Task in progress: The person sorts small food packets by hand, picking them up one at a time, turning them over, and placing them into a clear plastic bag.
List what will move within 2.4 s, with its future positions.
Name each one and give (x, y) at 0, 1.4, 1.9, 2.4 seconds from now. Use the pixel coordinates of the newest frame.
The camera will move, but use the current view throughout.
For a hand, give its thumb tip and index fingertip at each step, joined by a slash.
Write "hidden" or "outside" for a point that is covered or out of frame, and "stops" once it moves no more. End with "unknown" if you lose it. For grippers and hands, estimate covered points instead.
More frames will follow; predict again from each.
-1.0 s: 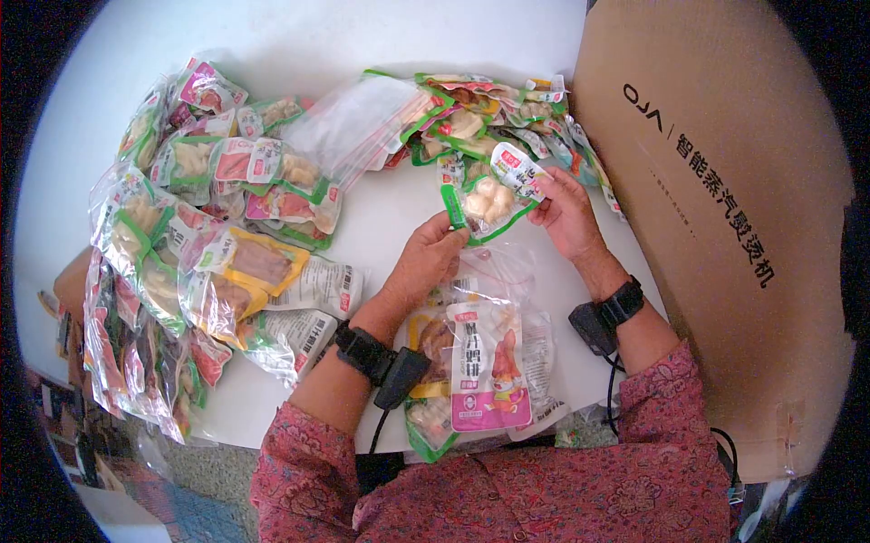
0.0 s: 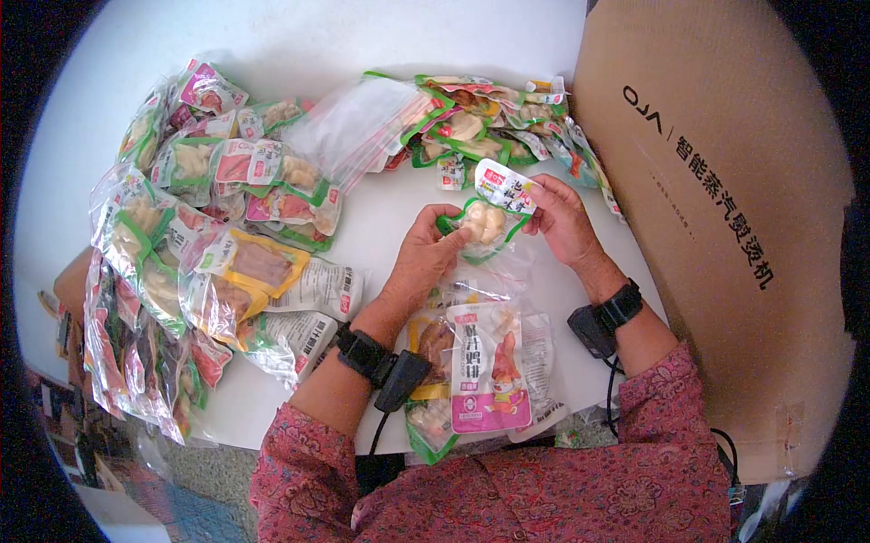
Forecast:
green-edged packet of water chestnuts: (489, 212) (482, 199) (462, 181) (488, 194)
left hand: (467, 232)/(462, 215) (457, 230)/(424, 171) (446, 210)/(470, 242) (467, 227)/(476, 224)

